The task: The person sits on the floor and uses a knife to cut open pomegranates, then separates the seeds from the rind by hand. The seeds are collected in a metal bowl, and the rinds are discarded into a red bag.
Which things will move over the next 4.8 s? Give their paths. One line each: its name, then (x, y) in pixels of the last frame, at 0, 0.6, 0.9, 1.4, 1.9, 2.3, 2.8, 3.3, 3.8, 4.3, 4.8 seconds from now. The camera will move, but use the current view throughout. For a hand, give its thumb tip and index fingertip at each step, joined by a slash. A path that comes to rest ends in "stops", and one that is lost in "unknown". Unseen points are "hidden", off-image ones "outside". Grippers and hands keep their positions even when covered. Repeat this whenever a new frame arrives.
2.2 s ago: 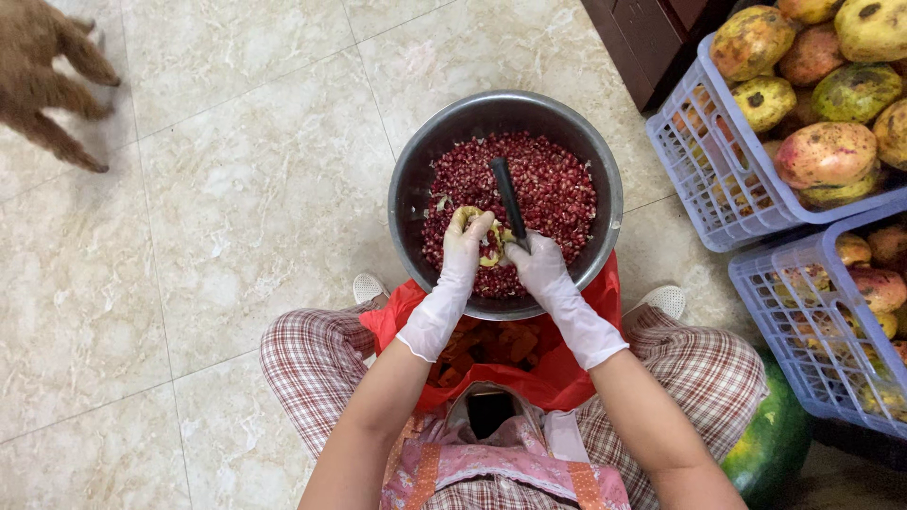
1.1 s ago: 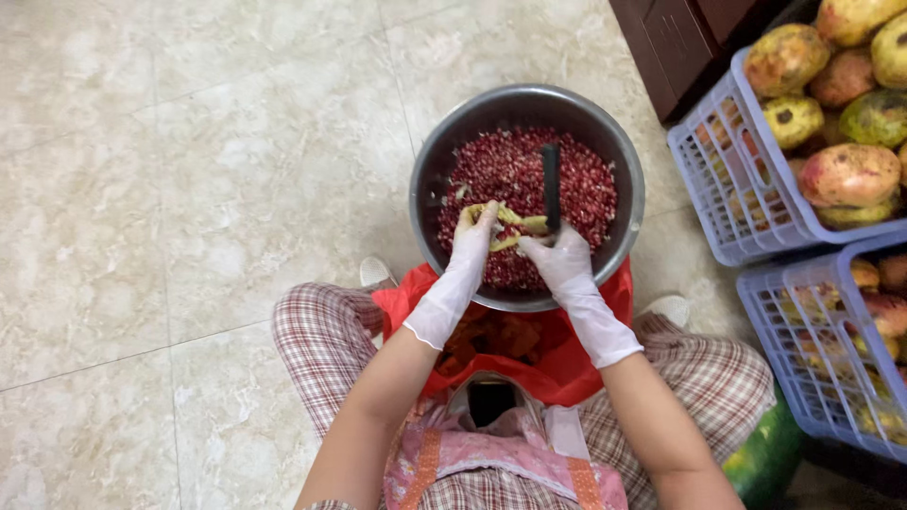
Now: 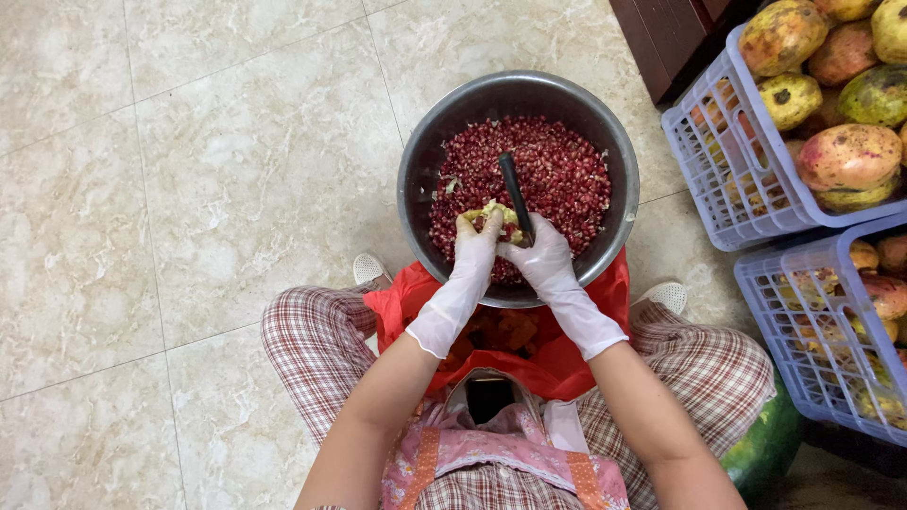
black-handled knife: (524, 224) (530, 220) (551, 211) (545, 211) (530, 222) (532, 221) (533, 218) (520, 222) (523, 221) (517, 223) (512, 225)
left hand: (497, 212)/(484, 213) (501, 214)/(489, 209) (516, 241)/(496, 211) (516, 247)/(506, 210) (495, 213)/(494, 204) (485, 211)/(500, 210) (484, 214)/(486, 213) (482, 214)/(501, 214) (487, 216)/(505, 220) (481, 216)/(499, 221) (479, 213)/(497, 218)
right hand: (498, 244)/(513, 220) (513, 230)/(516, 222) (539, 225)/(543, 203) (527, 220)/(525, 210) (509, 235)/(513, 227) (517, 237)/(515, 227) (508, 233)/(526, 225) (502, 243)/(516, 225) (506, 232)/(514, 223) (492, 251)/(507, 233) (496, 250)/(508, 227)

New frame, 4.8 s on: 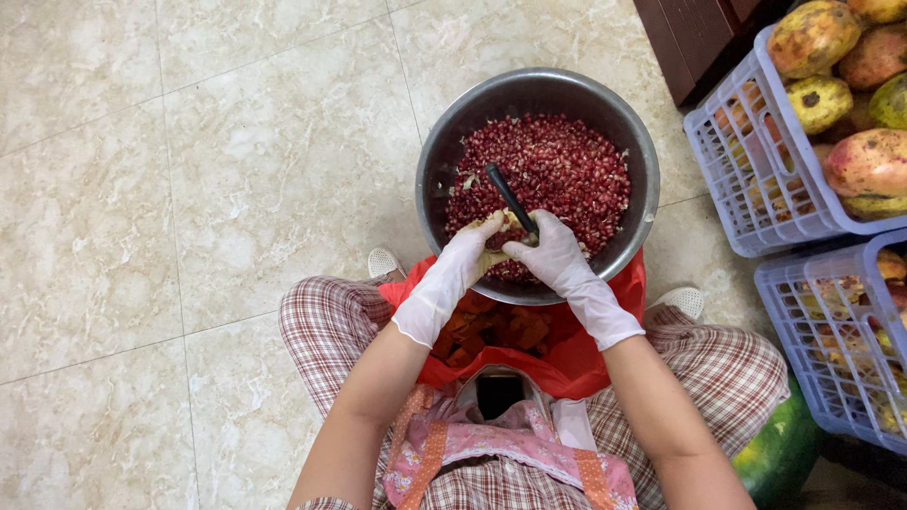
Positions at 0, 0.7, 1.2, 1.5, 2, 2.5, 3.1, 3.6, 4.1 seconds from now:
black-handled knife: (527, 224) (549, 208) (530, 219) (529, 221) (524, 226) (527, 217) (595, 173) (651, 199) (637, 230)
opened pomegranate piece: (505, 235) (514, 234) (507, 232) (506, 234) (505, 235) (506, 229) (494, 230) (473, 323) hidden
left hand: (495, 211)/(512, 216) (519, 237)/(516, 218) (502, 222)/(504, 215) (506, 221)/(508, 216) (503, 218)/(505, 213) (519, 215)/(514, 213) (486, 216)/(501, 207) (463, 303)/(477, 305) (515, 285)/(512, 261)
right hand: (510, 248)/(523, 226) (524, 220)/(537, 213) (521, 237)/(525, 220) (521, 233)/(530, 221) (511, 248)/(527, 226) (515, 230)/(530, 221) (580, 181)/(577, 166) (659, 190)/(631, 165) (639, 227)/(608, 178)

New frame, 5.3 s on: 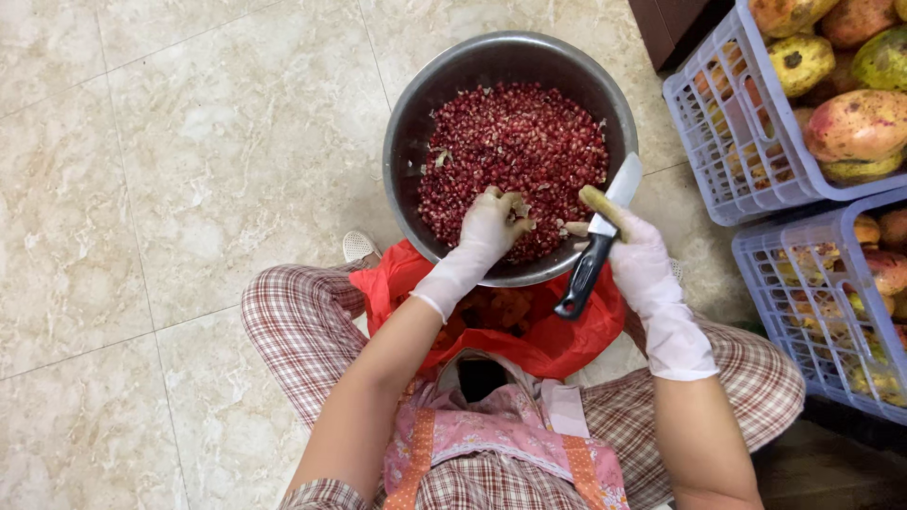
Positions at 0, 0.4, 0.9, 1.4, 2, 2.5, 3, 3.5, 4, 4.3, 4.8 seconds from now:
black-handled knife: (601, 237) (624, 250) (621, 248) (617, 249) (621, 251) (613, 246) (617, 247) (614, 247) (619, 244) (632, 243) (650, 241)
bits of white pith: (522, 221) (460, 192) (502, 221) (437, 160) (458, 181) (478, 201) (491, 216) (515, 222) (512, 179) (520, 174) (542, 220)
left hand: (522, 220)/(517, 205) (468, 184)/(467, 176) (513, 229)/(511, 217) (444, 157)/(437, 148) (460, 176)/(473, 167) (470, 178)/(487, 185) (502, 216)/(503, 216) (519, 227)/(517, 222) (523, 184)/(526, 177) (528, 177)/(529, 177) (542, 223)/(542, 222)
right hand: (598, 235)/(592, 190) (617, 249)/(664, 172) (611, 249)/(635, 174) (608, 247)/(626, 173) (612, 250)/(630, 171) (604, 229)/(614, 179) (604, 229)/(609, 188) (603, 230)/(600, 199) (609, 227)/(604, 196) (622, 225)/(618, 198) (642, 221)/(644, 189)

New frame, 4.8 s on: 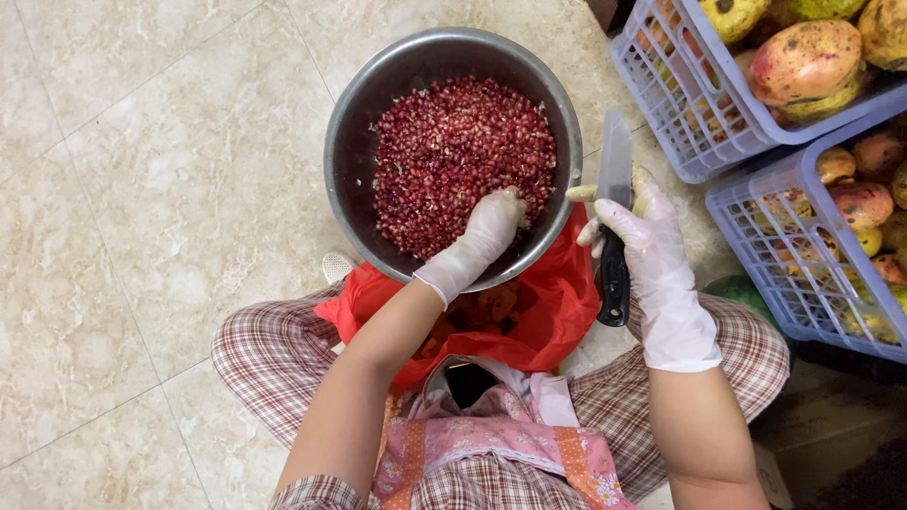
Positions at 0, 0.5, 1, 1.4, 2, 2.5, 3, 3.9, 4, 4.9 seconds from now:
black-handled knife: (614, 218) (618, 216) (645, 201) (631, 205) (621, 211) (618, 214) (559, 209) (484, 223) stops
bits of white pith: (514, 208) (522, 217) (468, 240) hidden hidden hidden hidden hidden hidden hidden
small yellow pomegranate: hidden hidden hidden hidden hidden hidden hidden hidden (825, 170) (857, 170)
left hand: (518, 210)/(518, 209) (523, 222)/(527, 222) (475, 241)/(481, 243) (439, 312)/(430, 301) (501, 244)/(523, 219) (424, 143)/(427, 132) (456, 127)/(457, 124) (443, 318)/(451, 308) (449, 318)/(455, 314) (511, 280)/(524, 243)
right hand: (599, 200)/(599, 166) (603, 200)/(603, 161) (637, 186)/(641, 147) (621, 190)/(618, 160) (607, 197)/(607, 165) (604, 197)/(606, 166) (550, 229)/(544, 173) (710, 168)/(729, 142) (802, 168)/(817, 154) (895, 152)/(905, 143)

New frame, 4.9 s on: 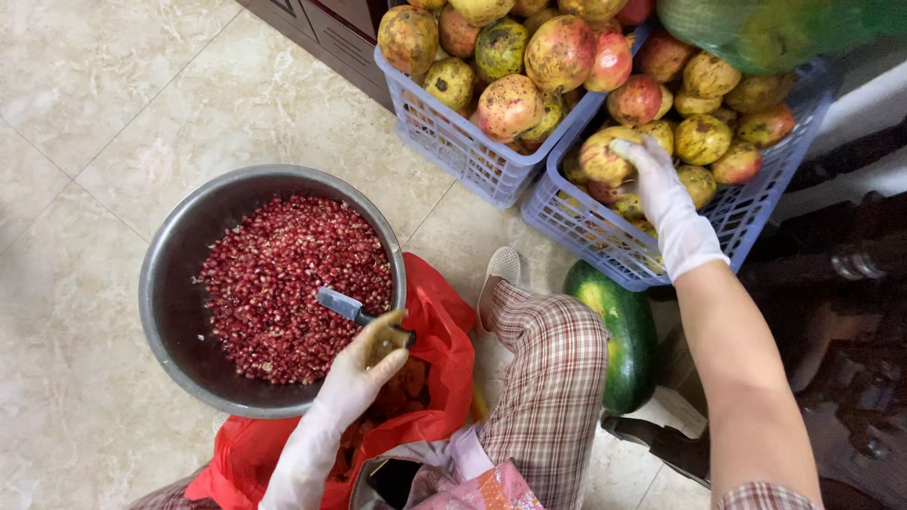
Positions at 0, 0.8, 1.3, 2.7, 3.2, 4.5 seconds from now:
black-handled knife: (363, 315) (361, 294) (382, 283) (391, 305) (415, 319) (400, 276)
small yellow pomegranate: (609, 156) (313, 302) (304, 305) (329, 314) (329, 302) (339, 295)
left hand: (404, 357)/(402, 318) (275, 299)/(306, 282) (284, 315)/(304, 277) (310, 318)/(326, 287) (346, 309)/(301, 284) (320, 279)/(340, 268)
right hand: (620, 138)/(627, 127) (381, 314)/(356, 275) (377, 285)/(356, 256) (374, 323)/(353, 280) (376, 306)/(361, 280) (379, 284)/(365, 260)

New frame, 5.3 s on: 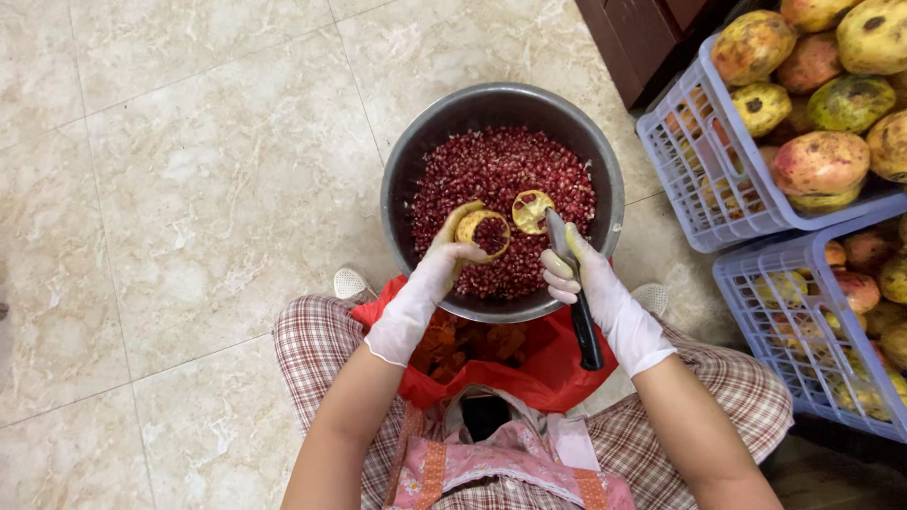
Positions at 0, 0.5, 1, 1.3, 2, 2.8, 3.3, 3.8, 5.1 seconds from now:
black-handled knife: (571, 283) (561, 303) (556, 312) (556, 303) (560, 310) (556, 311) (563, 310) (558, 310) (574, 293)
pomegranate rind cap: (533, 211) (494, 224) (496, 226) (497, 231) (499, 250) (498, 254) (497, 242) (491, 228) hidden
left hand: (479, 252)/(481, 203) (499, 240)/(490, 231) (502, 244)/(492, 235) (501, 246)/(493, 240) (499, 255)/(502, 242) (503, 259)/(503, 246) (498, 249)/(498, 236) (492, 238)/(489, 223) (491, 259)/(455, 206)
right hand: (575, 227)/(552, 231) (529, 264)/(528, 230) (521, 267)/(519, 238) (538, 247)/(526, 228) (539, 255)/(515, 245) (527, 262)/(515, 243) (542, 249)/(527, 236) (540, 247)/(520, 238) (568, 230)/(549, 225)

